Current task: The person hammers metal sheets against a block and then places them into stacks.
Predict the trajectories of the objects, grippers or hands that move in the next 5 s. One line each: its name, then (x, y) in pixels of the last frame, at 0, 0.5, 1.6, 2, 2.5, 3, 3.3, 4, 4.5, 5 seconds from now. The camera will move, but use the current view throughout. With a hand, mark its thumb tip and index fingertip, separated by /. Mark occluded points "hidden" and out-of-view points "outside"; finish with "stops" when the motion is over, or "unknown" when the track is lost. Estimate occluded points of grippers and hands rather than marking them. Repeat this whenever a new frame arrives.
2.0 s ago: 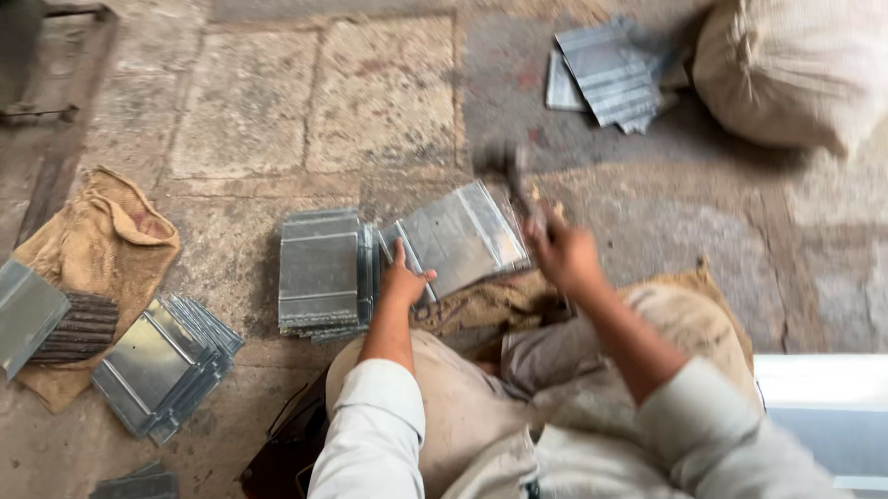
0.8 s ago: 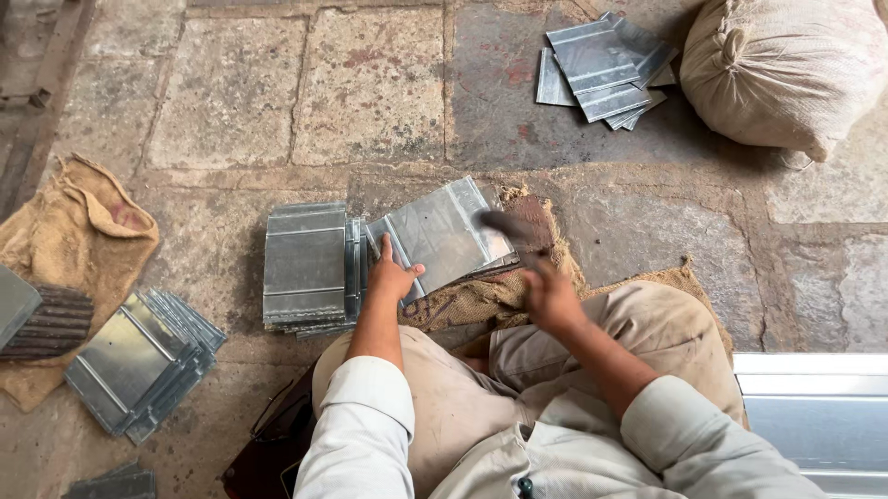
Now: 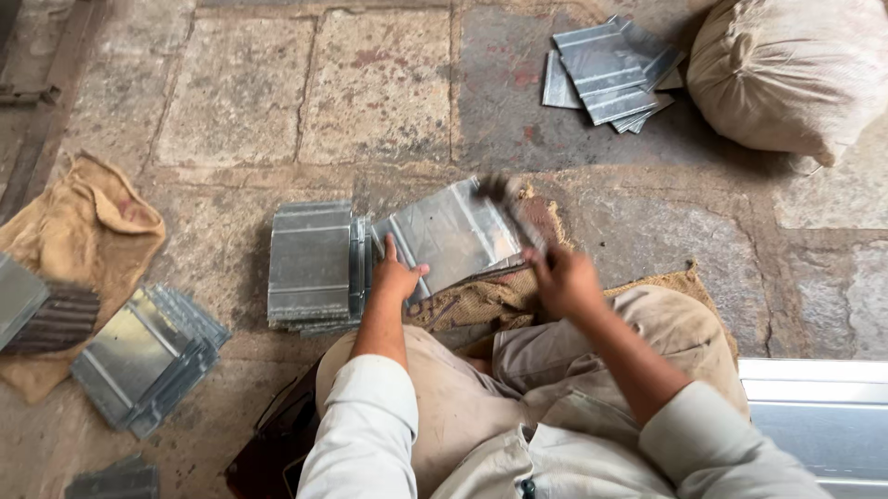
ball-peen hammer: (522, 222) (563, 253) (661, 180) (514, 261) (518, 275) (573, 244) (535, 202) (549, 184) (536, 175) (512, 181)
left hand: (426, 266)/(382, 230) (427, 266)/(383, 229) (419, 264)/(375, 231) (416, 263)/(373, 231) (415, 263)/(371, 230) (418, 264)/(372, 231) (418, 263)/(363, 236) (422, 264)/(369, 238) stops
right hand: (532, 259)/(541, 274) (547, 269)/(549, 275) (615, 241)/(606, 237) (526, 278)/(537, 288) (531, 293)/(543, 298) (554, 275)/(557, 265) (549, 247)/(557, 257) (543, 231)/(551, 240) (538, 223)/(546, 232) (520, 222)/(531, 232)

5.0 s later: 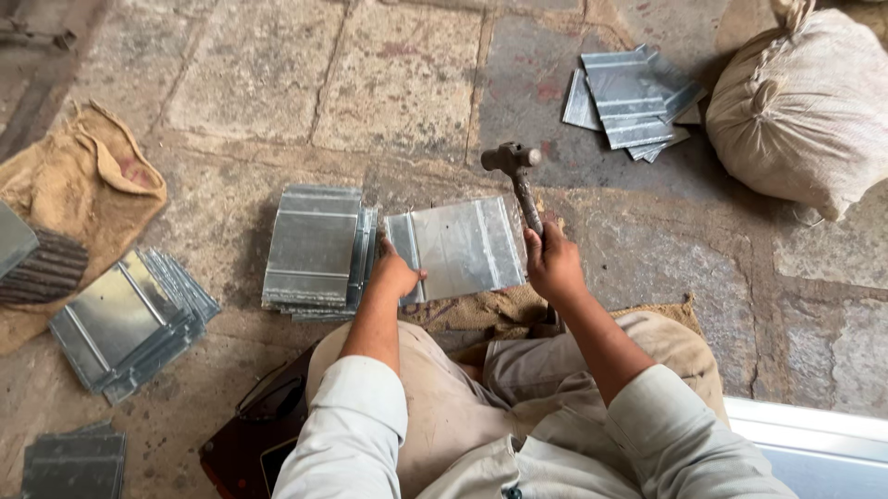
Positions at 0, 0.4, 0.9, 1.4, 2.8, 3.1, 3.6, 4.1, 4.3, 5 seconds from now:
ball-peen hammer: (524, 194) (524, 207) (560, 281) (556, 279) (546, 249) (561, 204) (543, 207) (554, 258) (552, 263) (562, 273)
ribbed galvanized metal sheet with a hole: (454, 249) (448, 247) (438, 226) (448, 243) (454, 262) (451, 260) (445, 263) (429, 249) (428, 251) (474, 243)
left hand: (424, 271)/(376, 236) (418, 265)/(369, 236) (391, 225)/(392, 232) (407, 267)/(374, 236) (430, 277)/(379, 234) (422, 277)/(374, 235) (416, 278)/(366, 236) (397, 258)/(362, 242) (384, 242)/(384, 252) (418, 256)/(425, 235)
right hand: (528, 236)/(537, 246) (532, 233)/(540, 252) (554, 290)/(555, 307) (552, 291)/(554, 305) (547, 281)/(554, 268) (559, 258)/(566, 255) (547, 257)/(555, 248) (548, 286)/(555, 278) (556, 291)/(559, 305) (549, 293)/(557, 300)

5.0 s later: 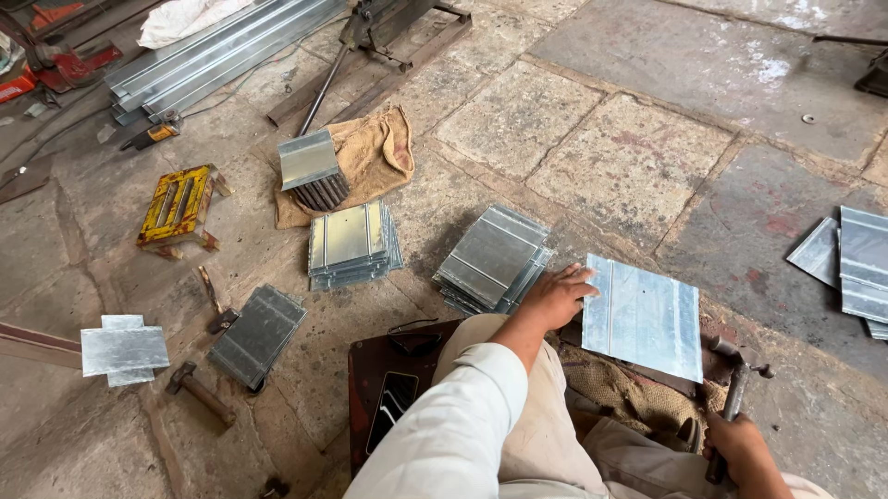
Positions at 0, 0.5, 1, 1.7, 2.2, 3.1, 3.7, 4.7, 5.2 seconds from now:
ball-peen hammer: (733, 399) (737, 405) outside (743, 404) (726, 411) (721, 410) (723, 408) (738, 413) (738, 415)
ribbed galvanized metal sheet with a hole: (641, 317) (641, 328) (619, 326) (614, 314) (636, 303) (610, 326) (619, 315) (634, 316) (634, 321)
left hand: (580, 305)/(596, 290) (597, 339)/(583, 290) (563, 340)/(559, 275) (564, 310)/(543, 274) (583, 293)/(581, 280) (660, 379)/(668, 361) (669, 388)/(674, 354) (590, 303)/(563, 281) (589, 304)/(555, 277)
right hand: (706, 411)/(712, 425) (720, 414)/(718, 428) (810, 383)/(828, 393) (720, 432)/(718, 425) (705, 432)/(705, 436) (700, 433)/(698, 433) (698, 432)/(700, 432) (716, 433)/(717, 434) (713, 430)/(711, 434)

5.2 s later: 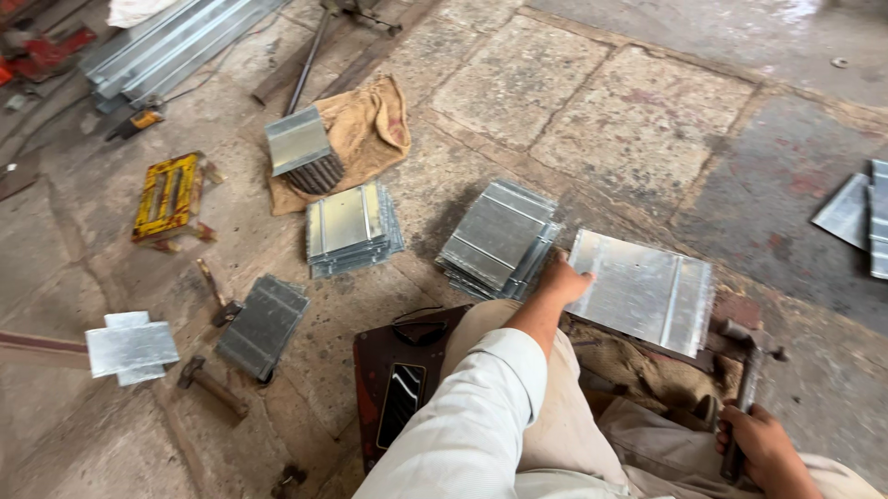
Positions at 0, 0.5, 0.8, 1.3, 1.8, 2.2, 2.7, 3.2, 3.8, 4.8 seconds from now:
ball-peen hammer: (746, 385) (730, 374) outside (746, 273) outside (723, 261) (758, 268) outside (868, 184) outside
ribbed galvanized metal sheet with a hole: (640, 292) (607, 286) (611, 288) (625, 291) stops
left hand: (593, 277)/(558, 250) (576, 292)/(538, 248) (573, 292)/(545, 242) (582, 294)/(557, 242) stops
right hand: (720, 401)/(718, 405) (718, 390)/(713, 395) (833, 382)/(827, 382) (735, 324)/(749, 317) (847, 305)/(860, 308) (730, 320)/(736, 318) (736, 314)/(738, 326) outside/(858, 300) (835, 287)/(811, 299) (835, 344)/(818, 334)

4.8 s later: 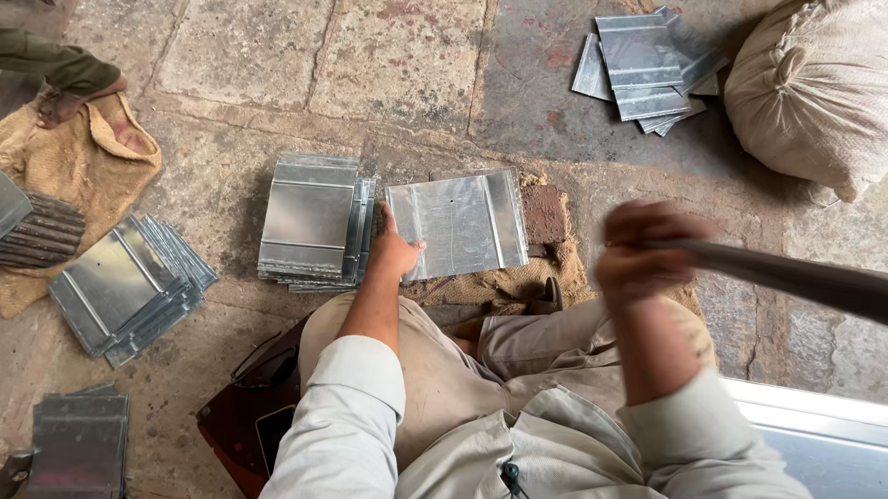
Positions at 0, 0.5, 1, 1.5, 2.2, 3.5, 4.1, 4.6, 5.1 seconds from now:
ball-peen hammer: (791, 274) (616, 118) (512, 207) (753, 254) (801, 278) (793, 149) (585, 142) (524, 238) (836, 271)
left hand: (421, 246)/(377, 205) (420, 247)/(373, 204) (421, 246)/(376, 205) (422, 246)/(378, 203) (419, 249)/(377, 208) (409, 233)/(380, 222) (406, 230)/(374, 218) stops
right hand: (605, 228)/(593, 221) (607, 180)/(597, 190) (529, 242)/(536, 255) (582, 237)/(577, 234) (624, 239)/(617, 225) (701, 201)/(686, 187) (586, 230)/(581, 234) (541, 271)/(546, 271) (665, 238)/(663, 226)

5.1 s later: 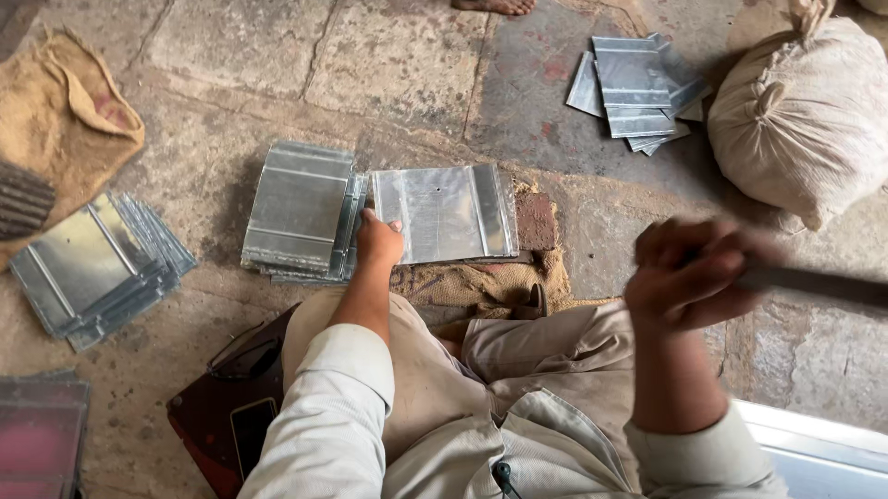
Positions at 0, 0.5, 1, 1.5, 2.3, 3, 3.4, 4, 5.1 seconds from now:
ball-peen hammer: (819, 286) (602, 138) (511, 245) (796, 283) (766, 279) (816, 187) (520, 202) (497, 252) (690, 211)
ribbed galvanized metal sheet with a hole: (443, 213) (438, 209) (440, 212) (433, 208) stops
right hand: (660, 246)/(658, 235) (592, 229)/(589, 240) (531, 285)/(538, 289) (658, 253)/(655, 248) (620, 250)/(615, 263) (702, 197)/(679, 171) (526, 233)/(529, 240) (503, 265)/(510, 276) (633, 254)/(608, 250)

